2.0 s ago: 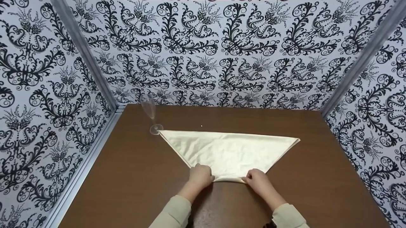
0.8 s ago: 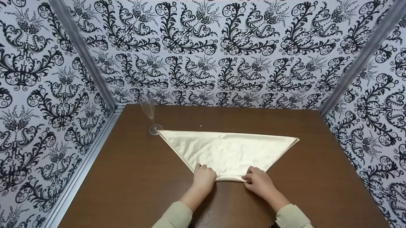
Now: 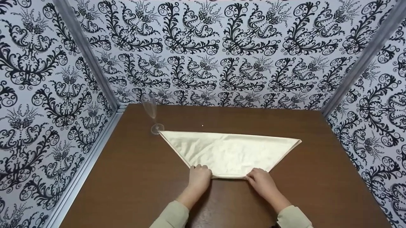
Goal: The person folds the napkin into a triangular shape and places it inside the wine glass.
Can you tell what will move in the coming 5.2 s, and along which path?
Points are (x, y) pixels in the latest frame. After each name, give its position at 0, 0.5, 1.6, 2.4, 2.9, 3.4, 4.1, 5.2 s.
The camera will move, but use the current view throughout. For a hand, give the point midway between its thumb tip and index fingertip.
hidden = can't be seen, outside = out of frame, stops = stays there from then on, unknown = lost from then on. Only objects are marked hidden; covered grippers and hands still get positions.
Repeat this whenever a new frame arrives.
left hand: (209, 178) (211, 177) (210, 175) (210, 177) (209, 172) (208, 170) (209, 173) (203, 180)
right hand: (247, 181) (249, 179) (248, 180) (251, 176) (250, 173) (249, 171) (251, 173) (247, 185)

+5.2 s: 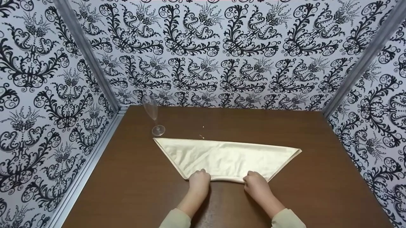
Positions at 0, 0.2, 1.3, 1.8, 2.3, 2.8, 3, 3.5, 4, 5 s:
left hand: (204, 181) (204, 181) (200, 173) (203, 172) (204, 173) (204, 179) (205, 180) (200, 175) (201, 172) (202, 173)
right hand: (248, 186) (249, 185) (246, 175) (246, 175) (249, 179) (249, 184) (250, 182) (246, 178) stops

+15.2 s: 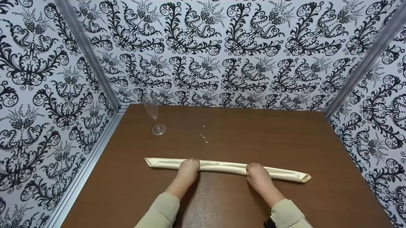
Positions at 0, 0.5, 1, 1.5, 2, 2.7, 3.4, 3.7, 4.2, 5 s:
left hand: (196, 170) (193, 168) (195, 167) (195, 163) (196, 167) (199, 165) (199, 167) (199, 166) (215, 165) (218, 166)
right hand: (251, 177) (249, 173) (249, 168) (249, 167) (249, 168) (242, 167) (226, 165) stops

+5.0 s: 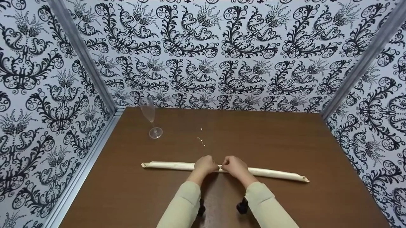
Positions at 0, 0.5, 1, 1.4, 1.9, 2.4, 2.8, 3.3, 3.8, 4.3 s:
cream cloth napkin: (220, 168) (220, 168) (219, 168) (220, 169) (219, 169) (219, 170) (218, 170) (217, 170) (217, 164) (219, 150)
left hand: (216, 170) (216, 169) (216, 171) (216, 173) (216, 170) (215, 171) (214, 171) (211, 170) (213, 163) (216, 150)
right hand: (224, 169) (225, 169) (225, 170) (224, 169) (222, 170) (222, 171) (224, 171) (222, 171) (223, 164) (225, 149)

